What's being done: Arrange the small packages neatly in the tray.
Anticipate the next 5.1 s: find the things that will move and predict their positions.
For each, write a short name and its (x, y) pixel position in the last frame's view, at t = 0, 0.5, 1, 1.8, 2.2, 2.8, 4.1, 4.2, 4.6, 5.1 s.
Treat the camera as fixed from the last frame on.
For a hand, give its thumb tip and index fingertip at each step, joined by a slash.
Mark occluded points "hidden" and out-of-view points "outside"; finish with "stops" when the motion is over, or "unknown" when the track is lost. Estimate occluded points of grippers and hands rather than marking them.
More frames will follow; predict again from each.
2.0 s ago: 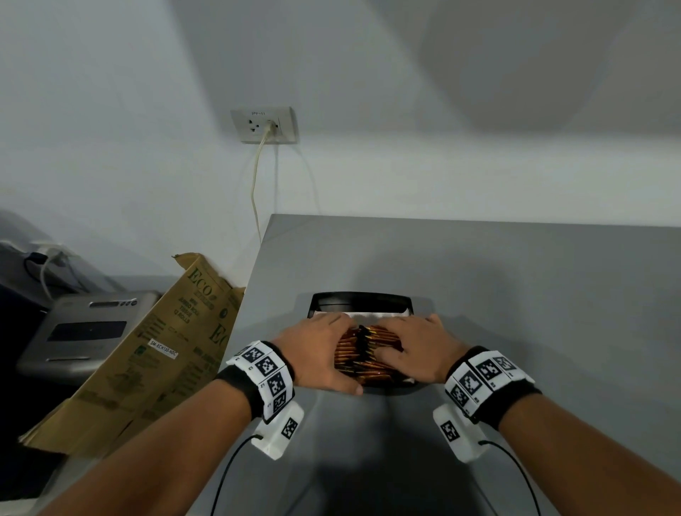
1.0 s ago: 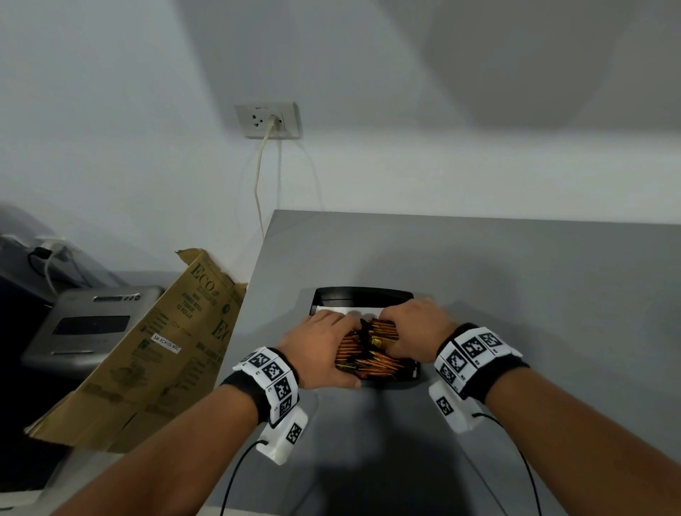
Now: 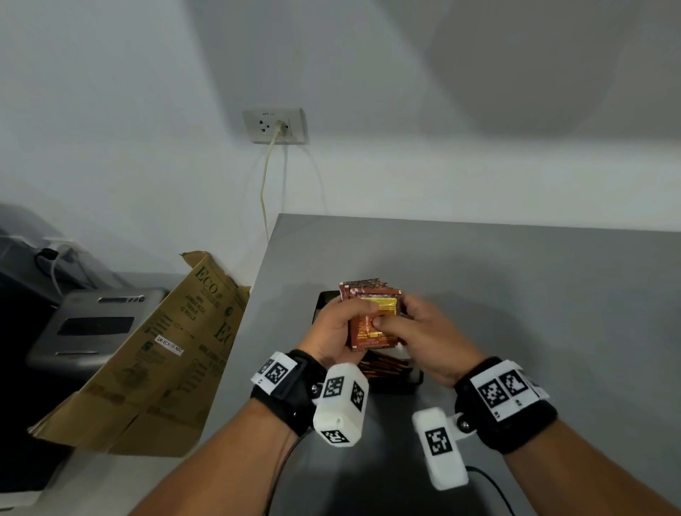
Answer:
stack of red-orange coffee sachets: (372, 314) (372, 324) (373, 326) (354, 322) (363, 320) (345, 307) (347, 322) (342, 329) (342, 296) (343, 311)
small bunch of red coffee sachets: hidden hidden hidden hidden hidden (412, 302) (400, 306) (397, 294) (410, 307) (401, 307)
left hand: (381, 306)/(389, 294) (381, 315)/(385, 296) (384, 320)/(385, 292) (363, 304)/(359, 285) (376, 312)/(368, 287) (357, 309)/(343, 276) (360, 285)/(364, 293) (351, 281)/(365, 305) (351, 306)/(337, 278) (354, 307)/(351, 281)
right hand: (372, 317)/(363, 298) (362, 353)/(352, 284) (358, 363)/(355, 277) (387, 319)/(387, 319) (377, 324)/(377, 304) (409, 315)/(405, 306) (392, 302)/(394, 282) (398, 296)/(396, 272) (406, 305)/(403, 290) (395, 303)/(390, 290)

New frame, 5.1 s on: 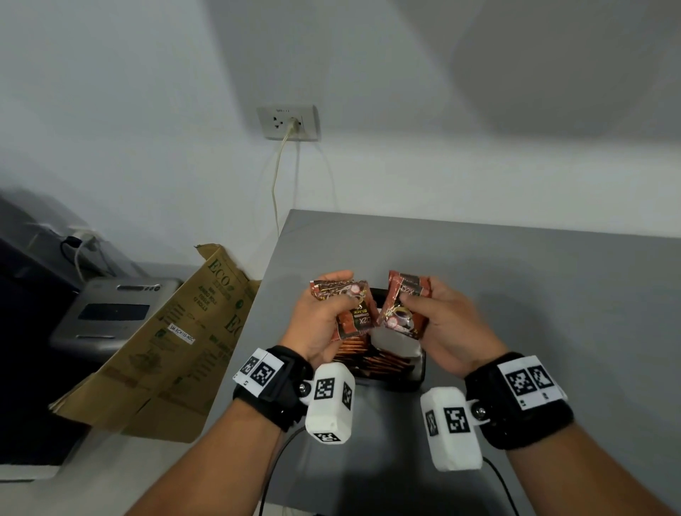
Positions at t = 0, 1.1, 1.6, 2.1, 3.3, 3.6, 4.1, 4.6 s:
stack of red-orange coffee sachets: (347, 305) (347, 304) (355, 313) (348, 306) (338, 295) (343, 295) (336, 316) (340, 298)
small bunch of red coffee sachets: (404, 304) (416, 285) (402, 313) (392, 292) (396, 303) (395, 307) (386, 316) (401, 299)
left hand: (357, 302)/(356, 276) (353, 299)/(354, 274) (371, 312)/(369, 287) (378, 310)/(375, 288) (344, 291)/(352, 264) (363, 305)/(361, 275) (359, 296)/(354, 290) (344, 298)/(354, 276)
right hand: (398, 300)/(394, 287) (413, 279)/(409, 266) (392, 308)/(393, 298) (391, 287)/(395, 277) (392, 297)/(394, 280) (390, 301)/(384, 288) (380, 318)/(379, 300) (397, 294)/(397, 273)

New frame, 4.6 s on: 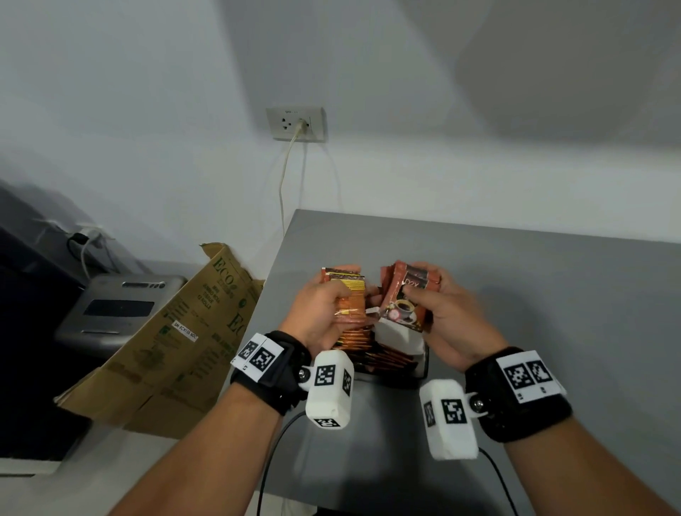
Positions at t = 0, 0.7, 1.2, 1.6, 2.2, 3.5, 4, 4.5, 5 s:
stack of red-orange coffee sachets: (346, 295) (342, 309) (345, 289) (358, 283) (365, 304) (367, 315) (366, 316) (367, 317) (359, 307)
small bunch of red coffee sachets: (406, 296) (387, 313) (402, 299) (402, 291) (394, 314) hidden hidden hidden hidden
left hand: (350, 294)/(360, 273) (366, 291)/(359, 290) (351, 286)/(360, 266) (371, 287)/(369, 282) (365, 303)/(366, 279) (384, 312)/(392, 297) (388, 299)/(390, 290) (381, 301)/(388, 292) (369, 311)/(371, 269)
right hand: (403, 290)/(402, 271) (381, 316)/(378, 299) (396, 295)/(397, 275) (398, 287)/(396, 269) (385, 310)/(383, 292) (359, 359)/(356, 265) (360, 353)/(349, 284) (363, 349)/(350, 289) (378, 293)/(369, 272)

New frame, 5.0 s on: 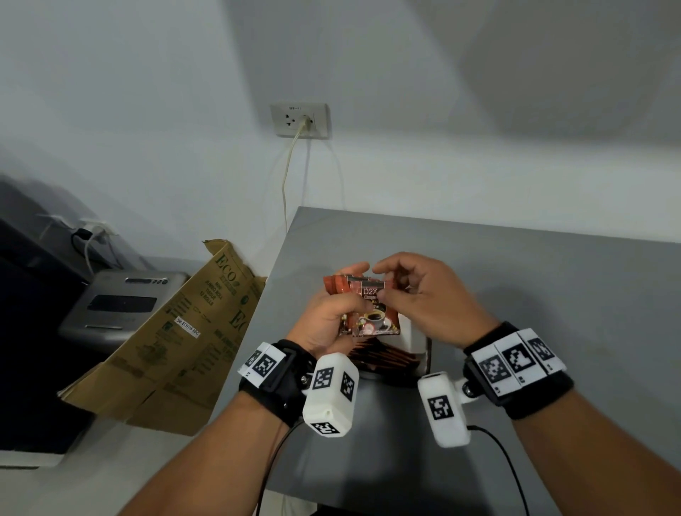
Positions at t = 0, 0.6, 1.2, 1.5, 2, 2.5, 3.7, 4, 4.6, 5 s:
stack of red-orange coffee sachets: (362, 305) (316, 301) (313, 302) (315, 304) (341, 299) (332, 293) (303, 301) (302, 301) (308, 302) (329, 299)
red coffee sachet: (371, 305) (405, 298) (405, 297) (406, 297) hidden hidden hidden (403, 303) (406, 297) hidden
red coffee sachet: hidden hidden hidden hidden (346, 295) (333, 287) (370, 289) stops
left hand: (371, 310)/(374, 268) (331, 300)/(330, 270) (324, 301)/(325, 276) (327, 304)/(328, 277) (369, 309)/(365, 277) (351, 296)/(345, 268) (321, 292)/(313, 275) (319, 292)/(312, 275) (325, 294)/(319, 277) (354, 299)/(347, 274)
right hand: (381, 292)/(372, 271) (422, 289)/(412, 293) (422, 288)/(413, 291) (418, 288)/(413, 282) (356, 294)/(352, 282) (352, 283)/(350, 272) (389, 284)/(383, 287) (394, 278)/(391, 272) (424, 292)/(411, 286) (356, 280)/(349, 266)

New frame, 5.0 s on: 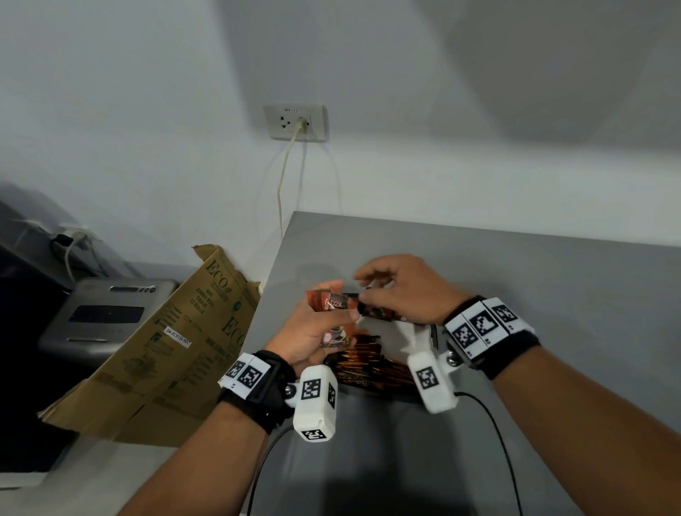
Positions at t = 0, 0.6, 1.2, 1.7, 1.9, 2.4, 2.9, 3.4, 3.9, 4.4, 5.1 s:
stack of red-orange coffee sachets: (333, 315) (324, 312) (296, 319) (297, 317) (316, 308) (290, 309) (289, 314) (321, 308) (302, 304) (294, 314) (312, 302)
red coffee sachet: hidden (320, 312) (337, 300) (335, 301) (335, 301) (335, 301) hidden hidden hidden hidden hidden
red coffee sachet: hidden hidden hidden hidden (321, 307) (351, 300) (347, 303) stops
red coffee sachet: hidden hidden hidden hidden hidden hidden hidden (328, 309) (356, 303) (352, 306) (381, 295)
left hand: (360, 316)/(350, 287) (340, 289)/(336, 277) (306, 307)/(295, 290) (308, 314)/(304, 287) (334, 316)/(323, 281) (310, 299)/(297, 283) (307, 308)/(296, 291) (337, 316)/(326, 283) (320, 294)/(312, 282) (310, 306)/(303, 292) (334, 299)/(327, 283)
right hand: (361, 295)/(354, 280) (340, 290)/(336, 287) (358, 291)/(353, 295) (358, 281)/(351, 277) (334, 291)/(327, 285) (370, 284)/(360, 290) (363, 293)/(354, 294) (342, 291)/(338, 285) (374, 291)/(366, 291) (362, 297)/(357, 295) (397, 288)/(395, 285)

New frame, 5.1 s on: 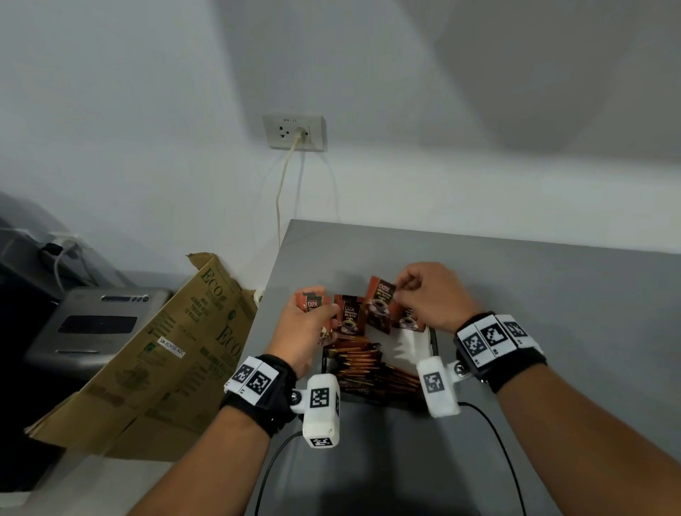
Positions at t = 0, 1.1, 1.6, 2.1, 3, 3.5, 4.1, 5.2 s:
stack of red-orange coffee sachets: (313, 310) (311, 319) (349, 303) (329, 315) (332, 322) (349, 312) (348, 320) (315, 318)
red coffee sachet: (381, 302) (381, 317) stops
red coffee sachet: hidden hidden (374, 308) (411, 323) (412, 322) (405, 313) (410, 325) hidden
left hand: (335, 307)/(327, 290) (328, 319)/(325, 305) (375, 314)/(366, 289) (348, 316)/(344, 303) (341, 327)/(344, 306) (356, 318)/(358, 296) (359, 334)/(354, 305) (332, 319)/(330, 308)
right hand: (398, 295)/(396, 293) (400, 313)/(394, 313) (389, 299)/(382, 294) (431, 316)/(418, 317) (420, 321)/(421, 303) (417, 304)/(416, 301) (419, 317)/(419, 314) (392, 315)/(387, 311)

